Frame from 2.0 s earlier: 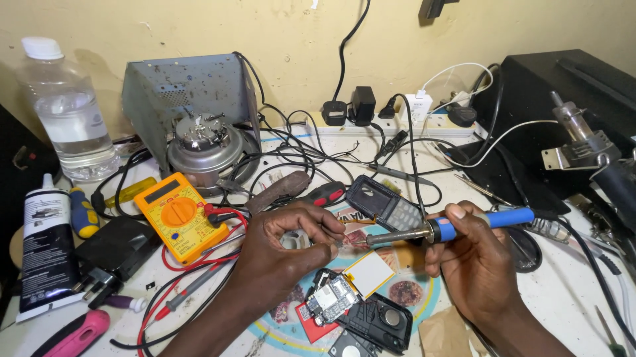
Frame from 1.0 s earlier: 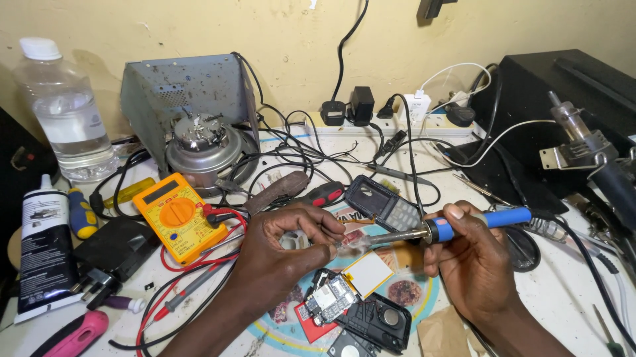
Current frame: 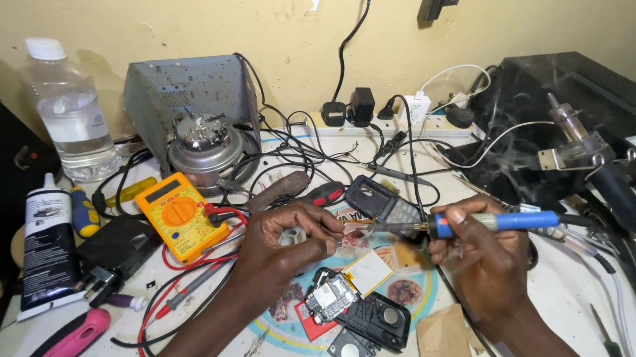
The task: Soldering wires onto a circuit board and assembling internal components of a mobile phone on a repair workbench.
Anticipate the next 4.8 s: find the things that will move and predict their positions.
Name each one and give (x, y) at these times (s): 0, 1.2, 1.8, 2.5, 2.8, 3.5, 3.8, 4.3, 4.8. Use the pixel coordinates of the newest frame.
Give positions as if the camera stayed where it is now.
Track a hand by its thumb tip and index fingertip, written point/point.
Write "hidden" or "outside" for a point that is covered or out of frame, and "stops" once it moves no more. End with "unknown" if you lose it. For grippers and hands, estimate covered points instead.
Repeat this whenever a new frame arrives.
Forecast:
blue soldering iron: (459, 224) (461, 230) (459, 233) (456, 233) (457, 233) (455, 223) (460, 223) (533, 213) (487, 227)
solder wire spool: (292, 237) (301, 250) (311, 260) (313, 261) (311, 261) (299, 253) (288, 244) (288, 237) (291, 238)
left hand: (333, 246)/(328, 249) (330, 257)/(332, 261) (336, 262)/(338, 265) (341, 264)/(340, 267) (340, 264)/(340, 268) (331, 254)/(334, 258) (325, 241)/(323, 247) (320, 233)/(319, 239) (325, 233)/(322, 242)
right hand: (453, 215)/(449, 219) (464, 220)/(458, 226) (462, 218)/(455, 227) (460, 218)/(451, 230) (462, 219)/(454, 229) (444, 214)/(442, 214) (463, 217)/(450, 215) (544, 205)/(508, 196) (465, 233)/(454, 188)

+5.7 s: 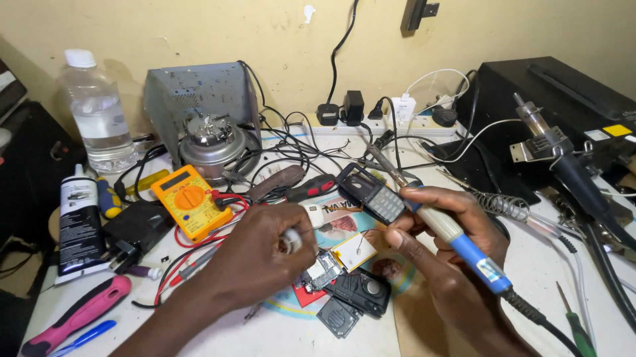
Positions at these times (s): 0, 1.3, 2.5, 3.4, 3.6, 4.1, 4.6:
blue soldering iron: (435, 220) (411, 228) (410, 226) (366, 251) (358, 246) (353, 246) (384, 231)
solder wire spool: (290, 240) hidden hidden (261, 254) stops
phone circuit board: (323, 270) (326, 273) hidden (324, 273) (320, 273) (325, 272) (336, 257)
black phone housing with speaker: (362, 291) (362, 291) (362, 291) (348, 291) (343, 291) (345, 293) (361, 292)
left hand: (306, 252)/(308, 261) (322, 261)/(325, 267) (348, 273)/(346, 274) (312, 293)/(314, 297) (313, 297)/(315, 298) (315, 294)/(315, 294) (326, 254)/(325, 257)
right hand: (390, 234)/(410, 196) (379, 235)/(384, 207) (366, 258)/(375, 217) (344, 282)/(333, 251) (334, 285)/(327, 247) (329, 278)/(322, 242) (347, 267)/(351, 222)

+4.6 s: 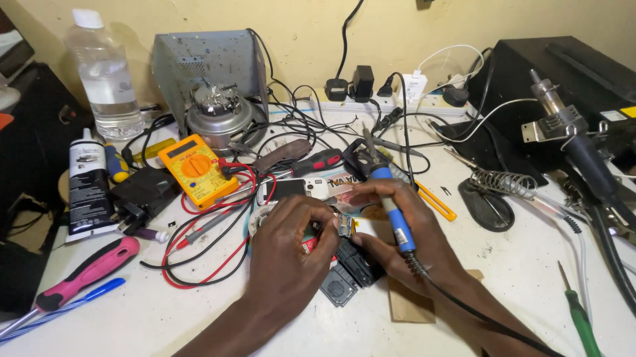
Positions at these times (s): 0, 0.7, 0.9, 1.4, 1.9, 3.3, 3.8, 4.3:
blue soldering iron: (389, 200) (405, 196) (410, 193) (392, 202) (391, 208) (386, 213) (389, 208) (391, 207)
white battery with yellow edges: hidden (368, 222) (367, 222) (359, 228) hidden hidden (357, 238) hidden
left hand: (330, 222)/(329, 225) (342, 233)/(338, 239) (342, 233)/(338, 238) (341, 229)/(341, 232) (341, 235)/(343, 235) (336, 247)/(344, 238) (340, 243)/(345, 241) (343, 240)/(346, 238)
right hand: (351, 235)/(356, 191) (381, 207)/(372, 193) (390, 192)/(376, 168) (357, 224)/(357, 195) (351, 233)/(355, 199) (354, 238)/(355, 204) (357, 230)/(354, 198) (358, 235)/(358, 200)

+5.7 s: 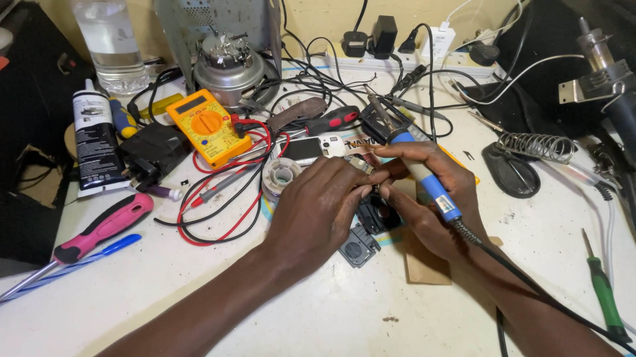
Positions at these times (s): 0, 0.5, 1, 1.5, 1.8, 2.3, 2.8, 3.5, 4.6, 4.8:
blue soldering iron: (417, 169) (416, 167) (417, 170) (421, 164) (420, 166) (434, 161) (433, 164) (480, 135) (481, 191) (466, 183)
phone circuit board: (360, 166) (358, 165) (355, 165) (359, 163) (357, 161) (360, 158) (360, 158) (365, 158) (352, 154) (350, 155)
left hand: (366, 187)/(376, 176) (365, 191)/(365, 191) (367, 197)/(367, 194) (366, 188)/(364, 187) (371, 188)/(365, 191) (372, 182)/(367, 186) (374, 188)/(370, 189) (366, 180)/(358, 187) (356, 165)/(356, 182) (351, 163)/(353, 184)
right hand: (379, 186)/(383, 155) (389, 180)/(382, 157) (378, 184)/(378, 157) (381, 189)/(383, 152) (380, 191)/(382, 155) (389, 190)/(399, 147) (387, 192)/(396, 152) (526, 118)/(457, 111) (492, 175)/(482, 177) (477, 179)/(471, 167)

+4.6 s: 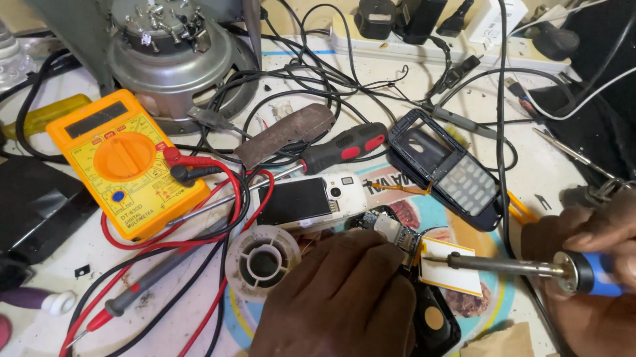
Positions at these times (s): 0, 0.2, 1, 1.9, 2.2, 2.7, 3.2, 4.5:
blue soldering iron: (581, 273) (581, 277) (573, 298) (573, 290) (585, 299) (585, 297) (592, 297) (595, 303)
phone circuit board: (396, 234) (393, 236) (388, 237) (402, 247) (411, 257) hidden hidden hidden
left hand: (408, 265)/(403, 287) (398, 260)/(397, 292) (388, 256)/(389, 296) (386, 248)/(377, 262) (354, 296)/(380, 277) (360, 271)/(384, 263) (350, 274)/(377, 272) (358, 269)/(377, 272)
right hand: (605, 250)/(584, 249) (606, 277)/(589, 249) (605, 294)/(572, 269) (597, 288)/(576, 273) (621, 297)/(579, 273) (623, 297)/(577, 266) (634, 301)/(580, 268) outside/(582, 266)

